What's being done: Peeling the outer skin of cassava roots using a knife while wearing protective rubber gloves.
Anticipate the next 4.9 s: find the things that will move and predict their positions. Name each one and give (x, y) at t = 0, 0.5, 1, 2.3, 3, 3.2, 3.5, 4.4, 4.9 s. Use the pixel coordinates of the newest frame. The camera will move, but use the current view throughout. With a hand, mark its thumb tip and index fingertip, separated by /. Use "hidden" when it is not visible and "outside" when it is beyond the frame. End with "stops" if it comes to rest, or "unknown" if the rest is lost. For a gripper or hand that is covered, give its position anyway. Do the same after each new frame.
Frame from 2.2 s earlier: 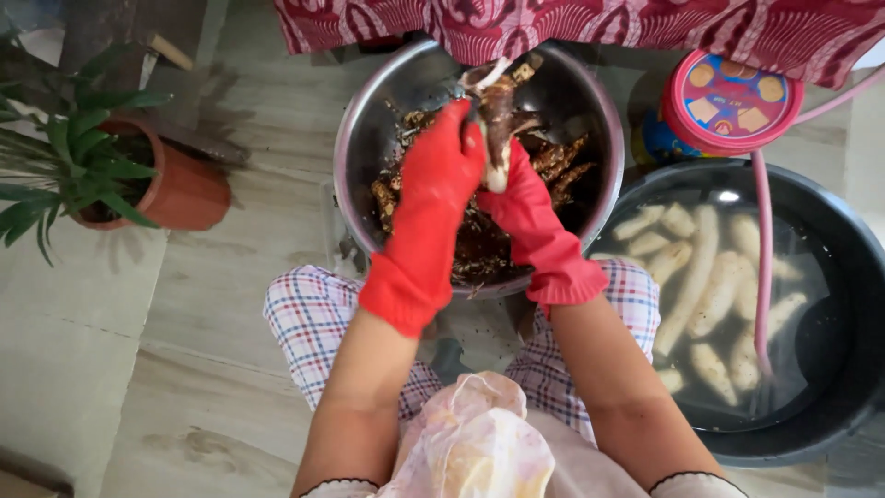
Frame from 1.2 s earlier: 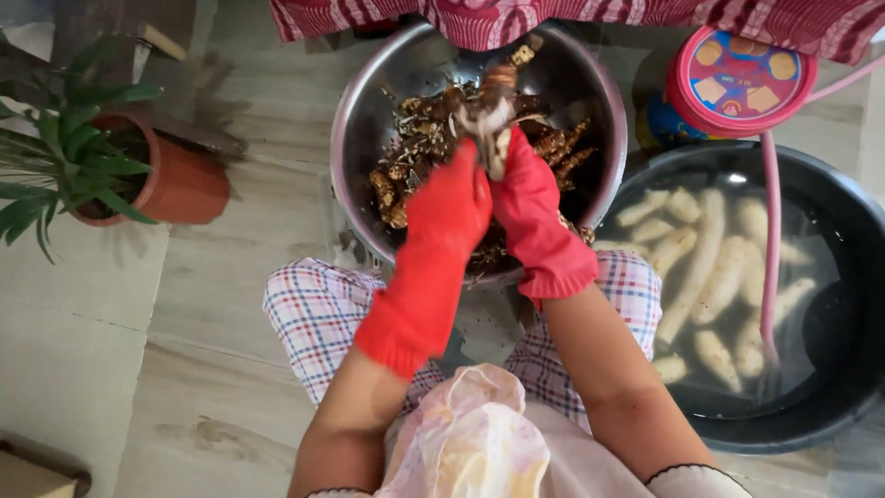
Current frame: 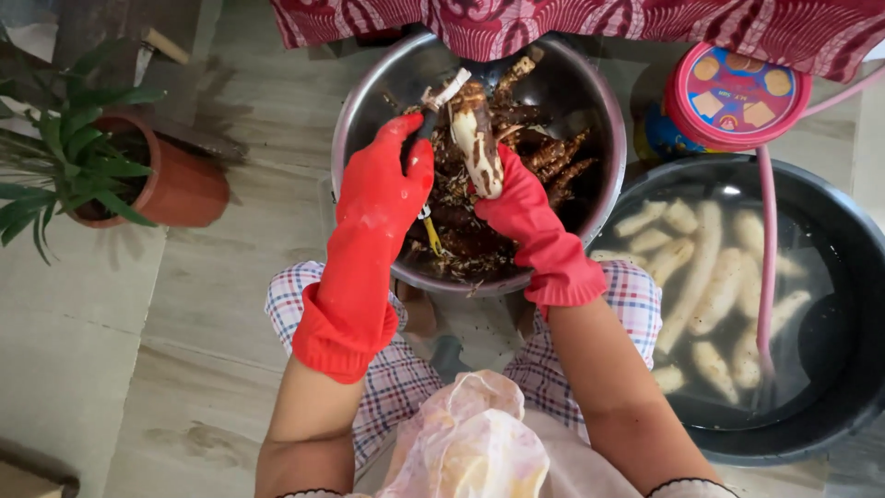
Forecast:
long curved cassava root: (477, 145) (495, 170) (492, 160) (497, 160) (514, 170) (500, 171) (513, 169) (491, 170) (529, 182)
black-handled peeler: (430, 113) (463, 162) (474, 145) (471, 140) (475, 166) (471, 132) (445, 176) (318, 151) (508, 176)
left hand: (420, 145)/(417, 119) (455, 200)/(455, 169) (469, 182)/(467, 160) (461, 169)/(458, 148) (458, 194)/(459, 168) (451, 163)/(454, 142) (456, 212)/(447, 211) (417, 159)/(410, 161) (487, 212)/(491, 175)
right hand: (474, 204)/(479, 151) (464, 186)/(476, 151) (461, 188)/(474, 150) (473, 193)/(482, 156) (480, 191)/(483, 159) (471, 206)/(471, 168) (483, 191)/(480, 157) (506, 144)/(496, 144) (557, 120)/(544, 137)

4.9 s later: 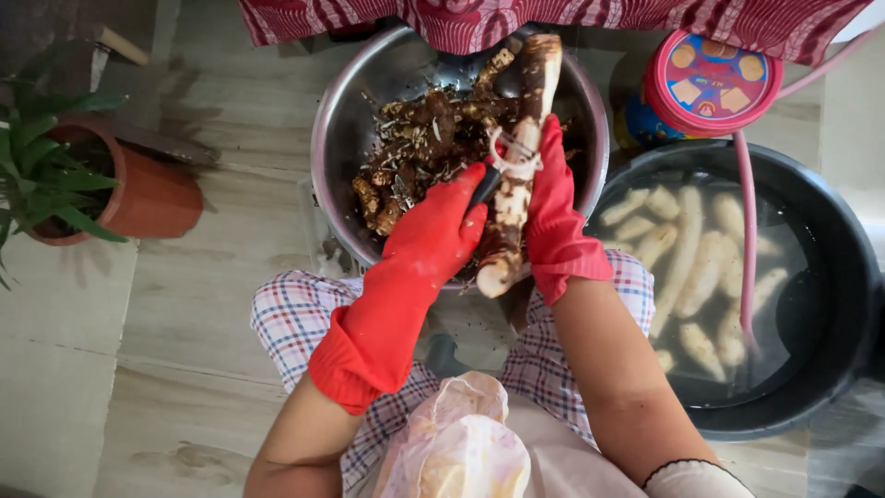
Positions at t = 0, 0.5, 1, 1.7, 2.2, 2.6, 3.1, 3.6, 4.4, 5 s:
long curved cassava root: (519, 173) (505, 180) (505, 181) (493, 183) (515, 178) (510, 179) (511, 177) (531, 197) (548, 207) (562, 203)
black-handled peeler: (498, 169) (482, 98) (488, 116) (469, 114) (487, 169) (470, 106) (461, 75) (469, 94) (453, 60) (452, 85)
left hand: (478, 206)/(480, 167) (485, 135)/(478, 116) (479, 146)/(475, 129) (465, 129)/(460, 122) (471, 193)/(474, 169) (475, 135)/(467, 111) (461, 107)/(454, 86) (465, 121)/(459, 97) (450, 97)/(448, 76) (447, 117)/(445, 97)
right hand: (545, 109)/(531, 126) (530, 121)/(528, 117) (535, 130)/(533, 112) (497, 128)/(513, 112) (525, 112)/(507, 121) (510, 155)/(520, 130) (550, 139)/(496, 157) (537, 121)/(496, 137) (585, 135)/(560, 155) (534, 133)/(503, 162)

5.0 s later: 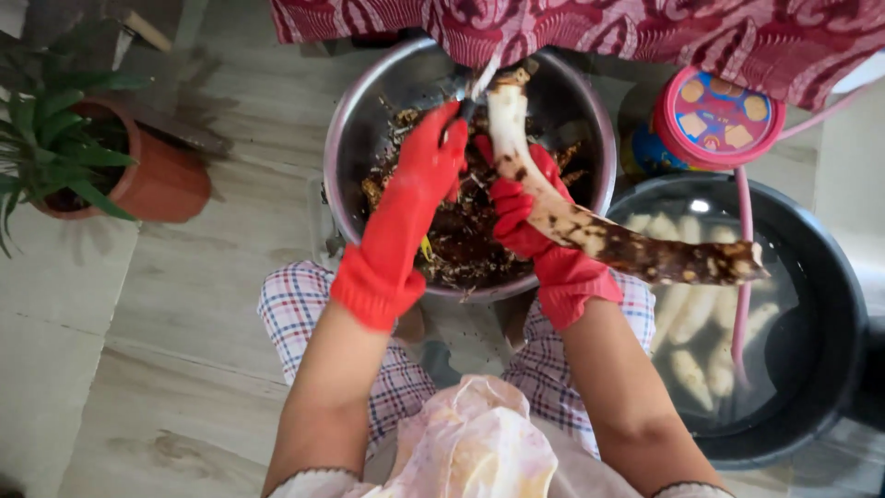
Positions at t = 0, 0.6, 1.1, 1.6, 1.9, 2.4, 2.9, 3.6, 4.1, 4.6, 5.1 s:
long curved cassava root: (567, 221) (567, 225) (568, 224) (549, 226) (537, 220) (543, 233) (522, 218) (506, 208) (524, 187) (543, 164) (544, 158)
black-handled peeler: (470, 100) (462, 98) (469, 120) (453, 107) (450, 120) (451, 111) (461, 137) (488, 142) (497, 82) (513, 81) (494, 99)
left hand: (462, 130)/(462, 110) (454, 123)/(453, 103) (462, 159)/(463, 136) (440, 138)/(443, 116) (437, 151)/(440, 128) (438, 139)/(440, 117) (457, 164)/(454, 136) (475, 184)/(471, 145) (497, 132)/(481, 99) (512, 124)/(505, 96) (490, 149)/(480, 114)
right hand: (545, 152)/(513, 177) (545, 157)/(524, 184) (539, 150)/(526, 191) (520, 150)/(506, 190) (511, 144)/(495, 184) (520, 164)/(492, 186) (522, 161)/(495, 173) (514, 145)/(539, 126) (513, 143)/(551, 101) (534, 155)/(580, 108) (523, 161)/(571, 105)

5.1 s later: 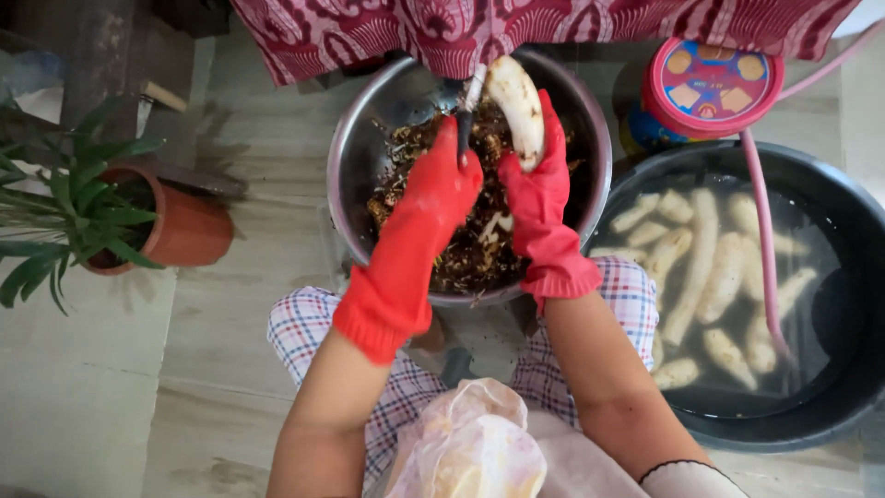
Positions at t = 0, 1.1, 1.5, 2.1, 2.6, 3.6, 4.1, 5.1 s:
long curved cassava root: (523, 159) (475, 200) (497, 193) (481, 180) (487, 211) (502, 230) (508, 229) (492, 223)
black-handled peeler: (467, 111) (447, 187) (458, 188) (470, 206) (438, 167) (490, 226) (493, 218) (470, 196)
left hand: (469, 158)/(458, 126) (450, 198)/(457, 189) (481, 234)/(472, 199) (462, 248)/(458, 212) (439, 191)/(435, 179) (485, 238)/(484, 226) (490, 234)/(482, 219) (467, 213)/(462, 201)
right hand: (503, 165)/(540, 104) (472, 176)/(478, 165) (503, 164)/(491, 167) (441, 194)/(483, 150) (465, 226)/(484, 199) (504, 221)/(507, 223) (510, 233)/(516, 238) (486, 222)/(506, 219)

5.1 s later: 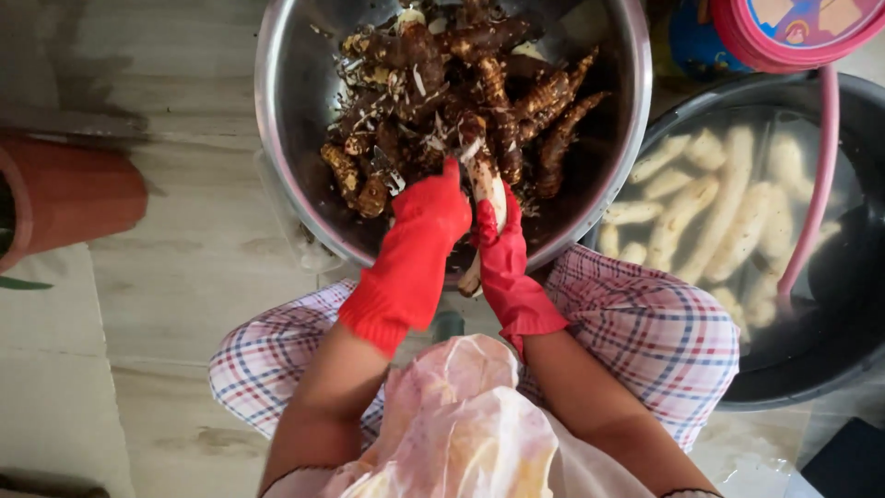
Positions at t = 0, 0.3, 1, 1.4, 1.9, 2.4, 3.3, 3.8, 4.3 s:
long curved cassava root: (488, 196) (484, 197) (474, 195) (478, 194) (466, 201) (470, 198) (472, 208) (462, 214) (467, 216)
black-handled peeler: (459, 159) (442, 133) (439, 151) (443, 136) (428, 120) (449, 183) (458, 192) (447, 182) (454, 185)
left hand: (457, 188)/(447, 163) (441, 159)/(438, 140) (431, 178)/(428, 154) (434, 167)/(429, 137) (427, 143)/(424, 130) (447, 208)/(442, 184) (455, 218)/(449, 188) (446, 213)/(443, 188) (449, 208)/(447, 183)
right hand: (483, 199)/(505, 186) (471, 205)/(499, 177) (461, 215)/(487, 182) (459, 215)/(483, 184) (453, 219)/(463, 208) (448, 233)/(471, 206) (442, 241)/(468, 210) (445, 252)/(474, 217) (455, 260)/(477, 235)

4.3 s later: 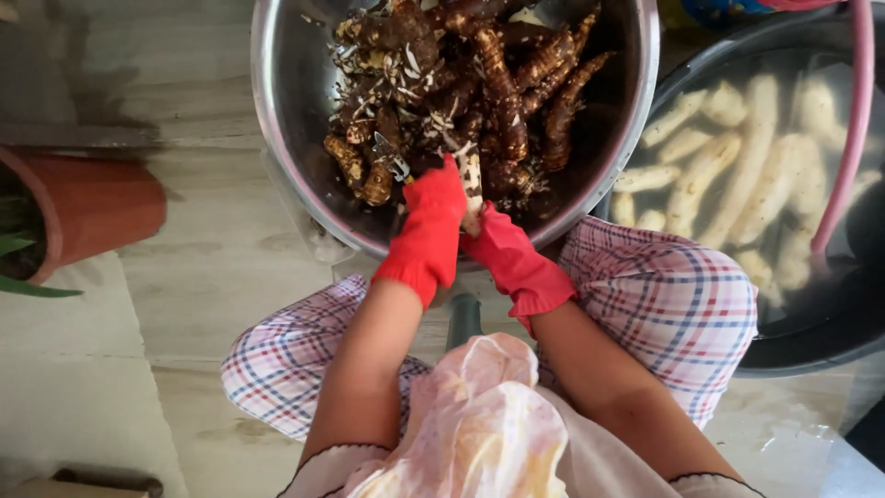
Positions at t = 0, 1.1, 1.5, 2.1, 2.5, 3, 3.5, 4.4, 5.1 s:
long curved cassava root: (470, 191) (474, 207) (462, 203) (473, 202) (481, 199) (484, 198) (482, 183) (481, 203) (488, 198)
black-handled peeler: (454, 159) (453, 160) (448, 216) (458, 220) (467, 209) (473, 193) (479, 186) (469, 191) (465, 167)
left hand: (450, 183)/(446, 158) (453, 178)/(446, 164) (447, 237)/(438, 221) (455, 227)/(457, 215) (463, 217)/(464, 205) (473, 208)/(470, 199) (480, 167)/(473, 166) (470, 199)/(469, 186) (463, 179)/(464, 172)
right hand: (460, 236)/(482, 210) (454, 250)/(478, 248) (452, 244)/(460, 246) (463, 232)/(474, 226) (455, 225)/(473, 212) (455, 222)/(485, 213) stops

